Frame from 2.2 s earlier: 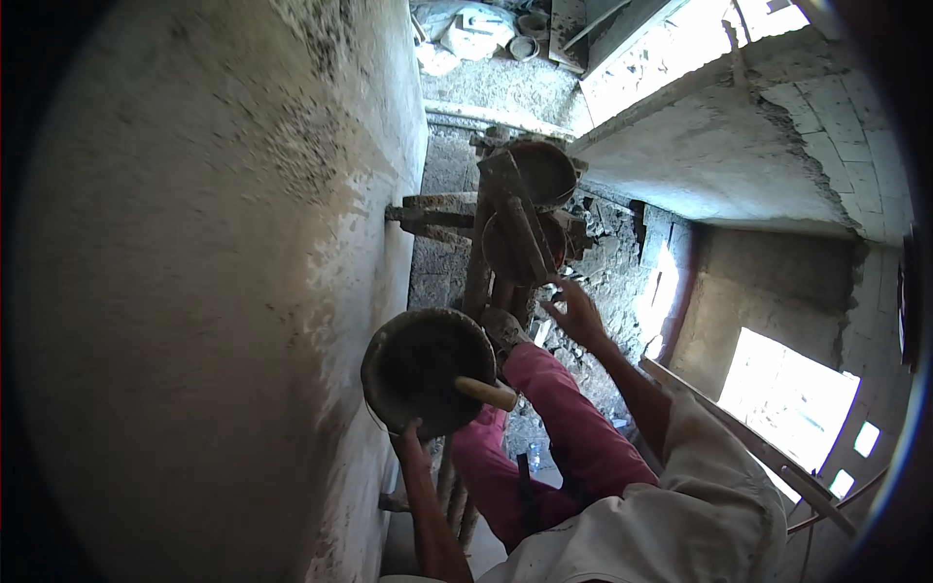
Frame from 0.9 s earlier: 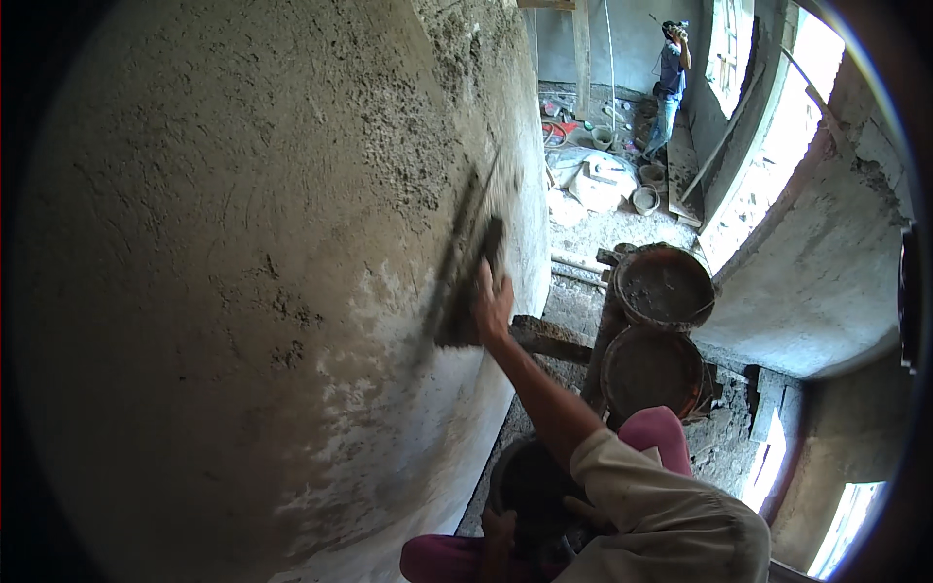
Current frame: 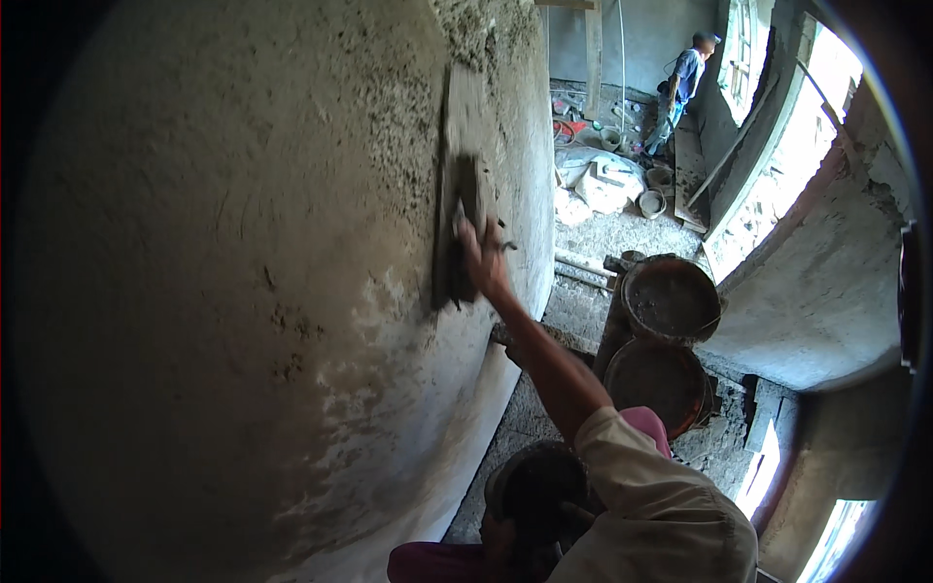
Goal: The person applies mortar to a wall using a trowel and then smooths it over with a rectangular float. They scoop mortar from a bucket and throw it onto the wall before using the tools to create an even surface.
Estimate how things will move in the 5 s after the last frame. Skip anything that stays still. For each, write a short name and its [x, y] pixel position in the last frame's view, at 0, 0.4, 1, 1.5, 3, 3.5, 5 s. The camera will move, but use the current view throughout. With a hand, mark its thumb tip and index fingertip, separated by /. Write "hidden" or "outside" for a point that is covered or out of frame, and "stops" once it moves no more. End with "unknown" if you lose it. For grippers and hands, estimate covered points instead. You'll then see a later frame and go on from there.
long rectangular float: [465, 189] [405, 169] [431, 177] [445, 131] [423, 314] [465, 241] [296, 257]
right hand: [466, 224]/[486, 211] [409, 243]/[435, 213] [422, 209]/[448, 196] [438, 151]/[459, 148] [435, 326]/[442, 313] [454, 259]/[465, 248] [339, 358]/[367, 306]

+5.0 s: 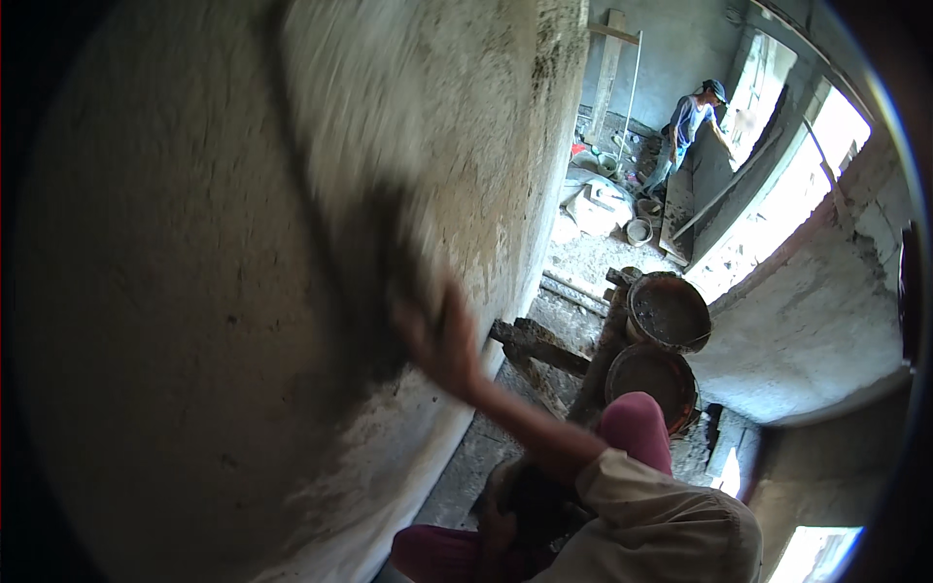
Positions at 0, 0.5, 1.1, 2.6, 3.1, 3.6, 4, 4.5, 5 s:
long rectangular float: [364, 197] [478, 261] [679, 172] [673, 199] [435, 130] [481, 106] [477, 282] [405, 228] [501, 123]
left hand: [512, 513]/[497, 489] [516, 508]/[503, 494] [511, 514]/[495, 496] [515, 507]/[501, 490] [516, 506]/[504, 483] [520, 505]/[509, 485] [520, 504]/[513, 477] [520, 500]/[508, 480] [517, 503]/[505, 483]
right hand: [403, 308]/[441, 259] [490, 260]/[494, 261] [697, 224]/[698, 189] [671, 231]/[681, 218] [436, 190]/[470, 162] [494, 91]/[523, 91] [482, 285]/[481, 284] [392, 332]/[426, 284] [513, 142]/[532, 142]

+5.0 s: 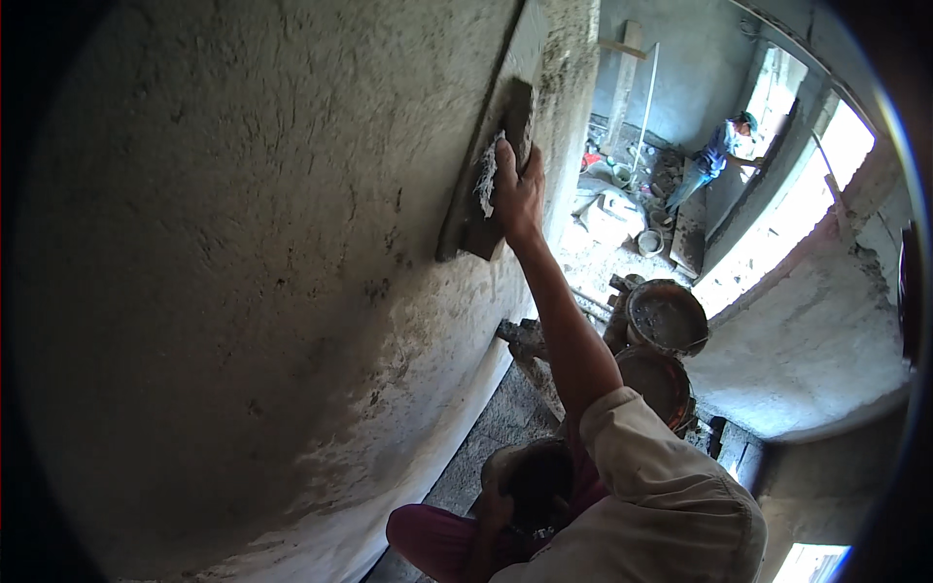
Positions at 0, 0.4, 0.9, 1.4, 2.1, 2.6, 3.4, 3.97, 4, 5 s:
black mortar bucket: [529, 484] [526, 493] [508, 468] [506, 464] outside outside outside hidden hidden hidden
long rectangular float: [496, 138] [475, 285] [659, 309] [660, 317] [663, 334] stops
pointed trowel with wooden handle: hidden hidden [542, 474] [555, 464] [513, 568] outside outside outside outside hidden
left hand: [508, 496]/[499, 476] [503, 499]/[493, 487] [485, 495]/[474, 476] [471, 504]/[452, 482] outside outside unknown
right hand: [503, 157]/[523, 155] [498, 265]/[502, 266] [666, 320]/[686, 304] [663, 355]/[684, 326] [677, 563]/[692, 540] [609, 500]/[613, 482] outside unknown

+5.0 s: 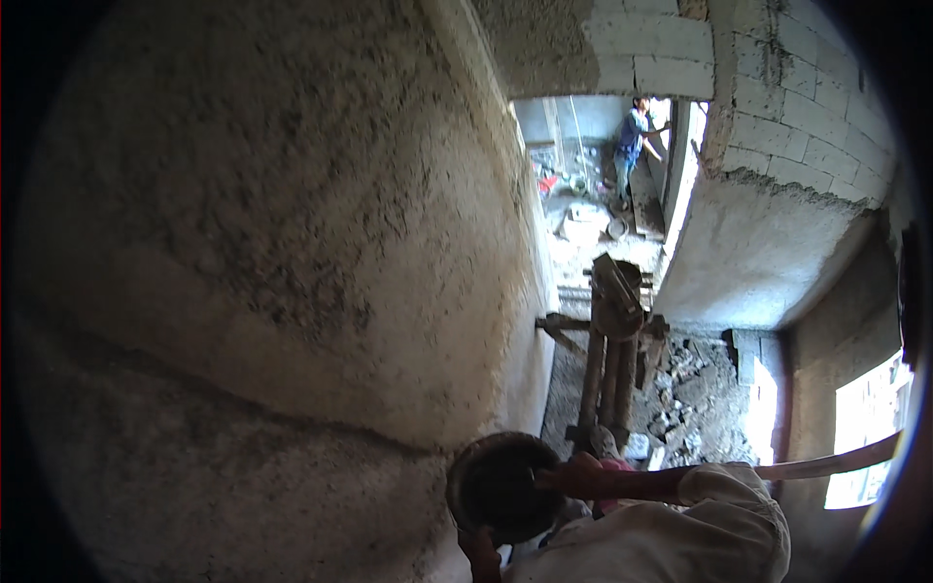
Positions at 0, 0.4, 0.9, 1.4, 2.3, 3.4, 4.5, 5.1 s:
black mortar bucket: [504, 488] [509, 489] [517, 483] [548, 484] [514, 465] [497, 528] [553, 452] [491, 491]
pointed trowel with wooden handle: [534, 477] [545, 481] [571, 465] [574, 505] [575, 437] [457, 499] [572, 469] [691, 150]
left hand: [490, 529]/[474, 517] [492, 524]/[481, 518] [493, 523]/[474, 508] [524, 522]/[504, 505] [500, 506]/[490, 497] [491, 571]/[479, 564] [530, 495]/[513, 481] [480, 530]/[468, 521]
right hand: [551, 485]/[539, 476] [560, 492]/[555, 480] [594, 479]/[589, 464] [590, 518]/[591, 502] [619, 449]/[598, 462] [518, 548]/[503, 521] [603, 482]/[603, 487] [672, 212]/[672, 206]

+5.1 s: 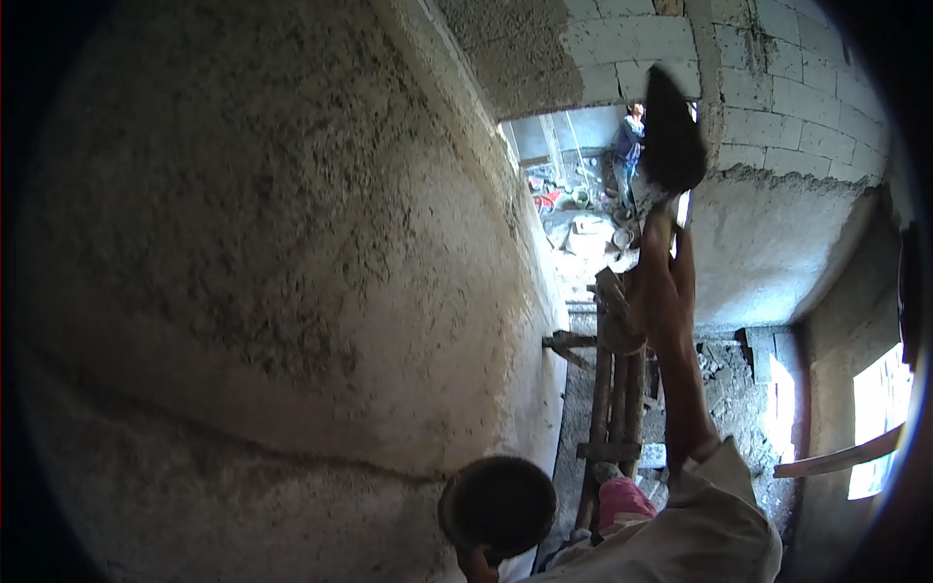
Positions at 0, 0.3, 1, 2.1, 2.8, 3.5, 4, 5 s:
black mortar bucket: [497, 507] [494, 509] [502, 493] [520, 503] [546, 496] [585, 469] [578, 455] [582, 456]
pointed trowel with wooden handle: [671, 160] [517, 82] [540, 476] [528, 511] [555, 484] [608, 448] [643, 400] [637, 425]
left hand: [485, 545]/[474, 536] [496, 523]/[485, 516] [489, 534]/[473, 522] [505, 552]/[487, 536] [526, 539]/[511, 523] [564, 492]/[555, 483] [564, 472]/[557, 464] [569, 474]/[562, 466]
right hand: [651, 232]/[655, 223] [466, 125]/[481, 112] [570, 490]/[565, 473] [566, 519]/[554, 510] [582, 498]/[576, 486] [629, 461]/[627, 452] [648, 412]/[653, 406] [644, 441]/[649, 433]

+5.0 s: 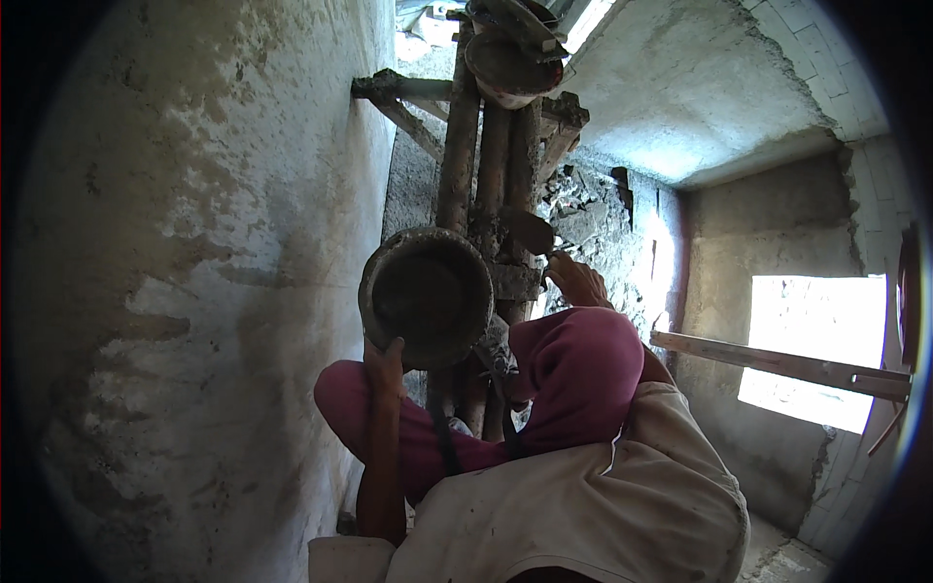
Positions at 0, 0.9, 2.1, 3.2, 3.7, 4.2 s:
pointed trowel with wooden handle: [535, 238] [515, 249] [458, 277] [454, 289] [454, 256] [445, 301]
left hand: [401, 338]/[384, 319] [400, 342]/[384, 325] [426, 335]/[409, 311] [420, 333]/[406, 302] [415, 336]/[403, 305] [413, 335]/[398, 300]
right hand: [552, 272]/[559, 257] [510, 281]/[519, 274] [489, 306]/[485, 295] [485, 303]/[475, 284] [479, 286]/[477, 277] [494, 329]/[496, 324]

